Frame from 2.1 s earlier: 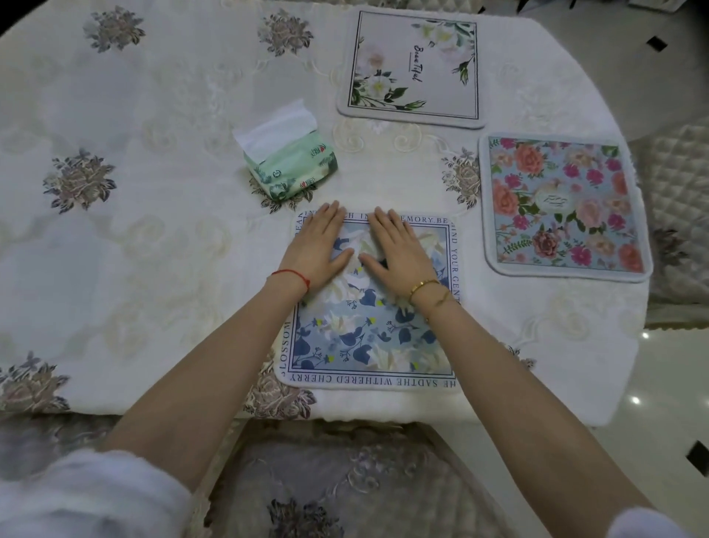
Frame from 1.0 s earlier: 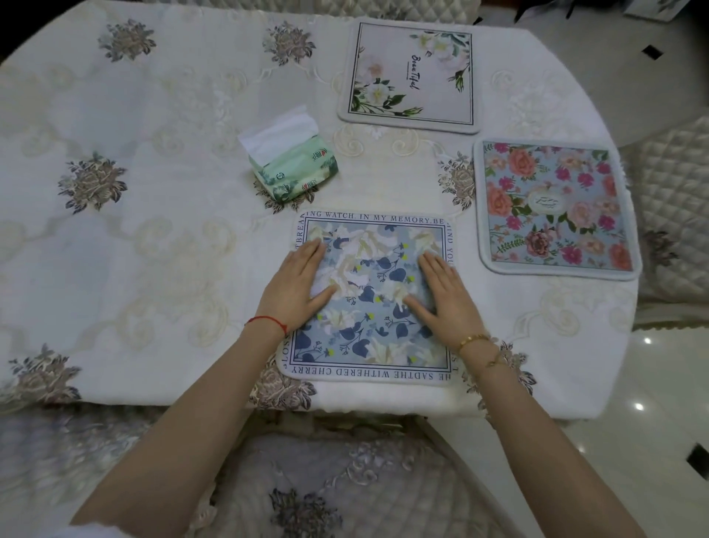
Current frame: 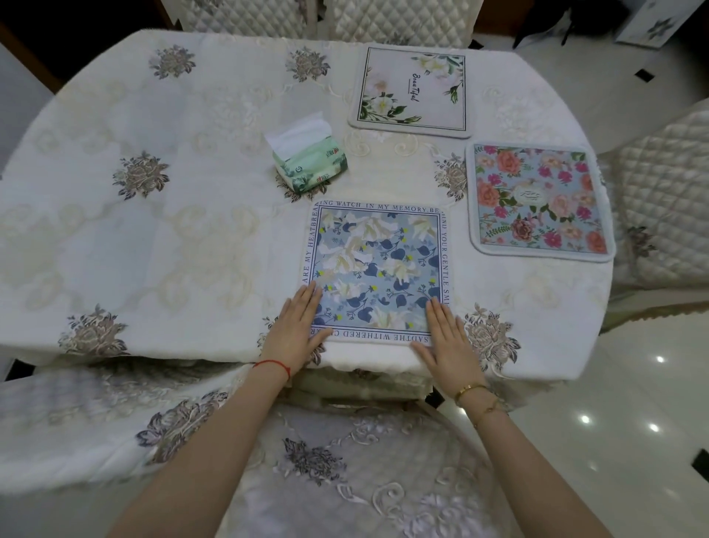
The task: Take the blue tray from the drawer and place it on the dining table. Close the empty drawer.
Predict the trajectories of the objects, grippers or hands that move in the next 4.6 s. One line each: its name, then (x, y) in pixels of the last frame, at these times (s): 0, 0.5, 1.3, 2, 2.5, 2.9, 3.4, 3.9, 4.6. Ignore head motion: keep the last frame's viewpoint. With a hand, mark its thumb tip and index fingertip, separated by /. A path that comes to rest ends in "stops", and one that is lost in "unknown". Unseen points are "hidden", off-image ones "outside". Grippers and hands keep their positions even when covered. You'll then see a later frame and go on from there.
left hand: (331, 327)/(317, 286) (343, 331)/(329, 290) (349, 238)/(343, 208) (334, 268)/(319, 232) (335, 333)/(313, 288) (336, 365)/(331, 331) (366, 456)/(364, 420) outside/(440, 515) outside
right hand: (413, 339)/(431, 303) (397, 332)/(411, 297) (379, 235)/(389, 206) (405, 270)/(429, 238) (420, 334)/(440, 298) (457, 367)/(457, 336) (527, 465)/(527, 425) outside outside

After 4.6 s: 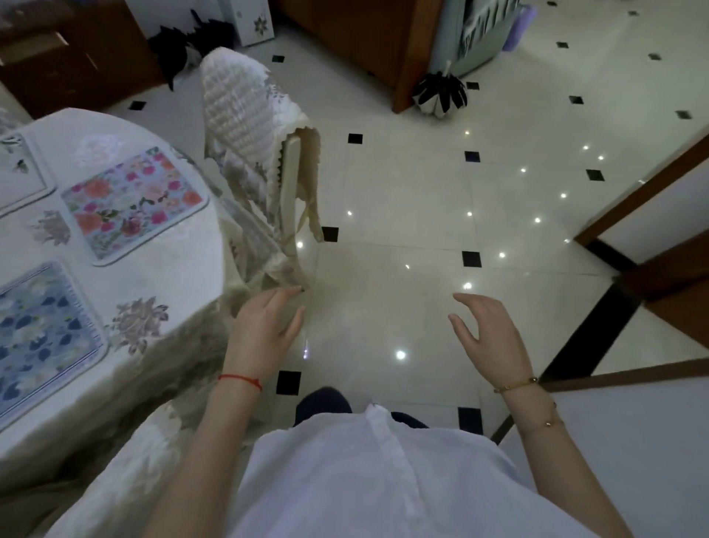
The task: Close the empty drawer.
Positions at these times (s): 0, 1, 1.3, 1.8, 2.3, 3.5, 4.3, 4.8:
left hand: (300, 312)/(297, 291) (360, 88)/(357, 81) (346, 55)/(343, 51) (304, 3)/(298, 2) outside outside outside outside
right hand: (453, 319)/(456, 299) (447, 93)/(446, 86) (424, 53)/(423, 48) outside outside outside outside outside

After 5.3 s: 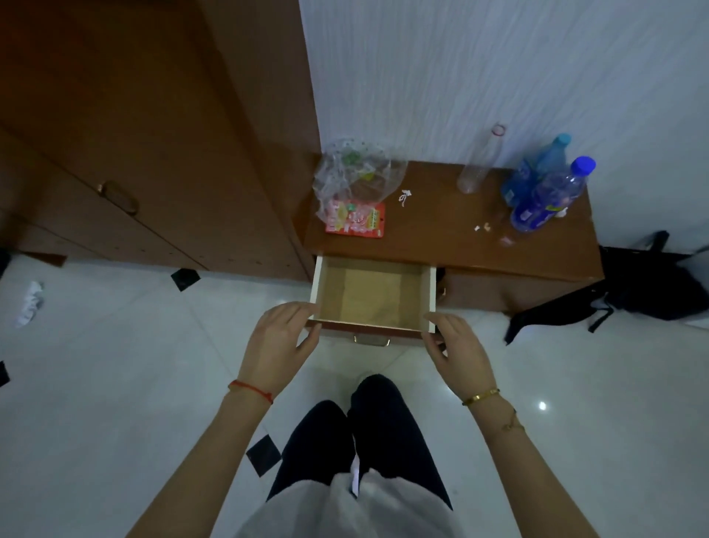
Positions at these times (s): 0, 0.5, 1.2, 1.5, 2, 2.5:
wooden drawer with white sides: (373, 297) (372, 300) (373, 283) (373, 280) stops
left hand: (316, 326)/(318, 311) (345, 335)/(343, 321) (346, 297)/(345, 289) (343, 294)/(343, 285) (345, 286)/(345, 270) (346, 283)/(344, 267)
right hand: (426, 335)/(430, 327) (391, 339)/(396, 326) (394, 301)/(398, 295) (392, 300)/(401, 283) (391, 295)/(399, 279) (390, 287)/(397, 274)

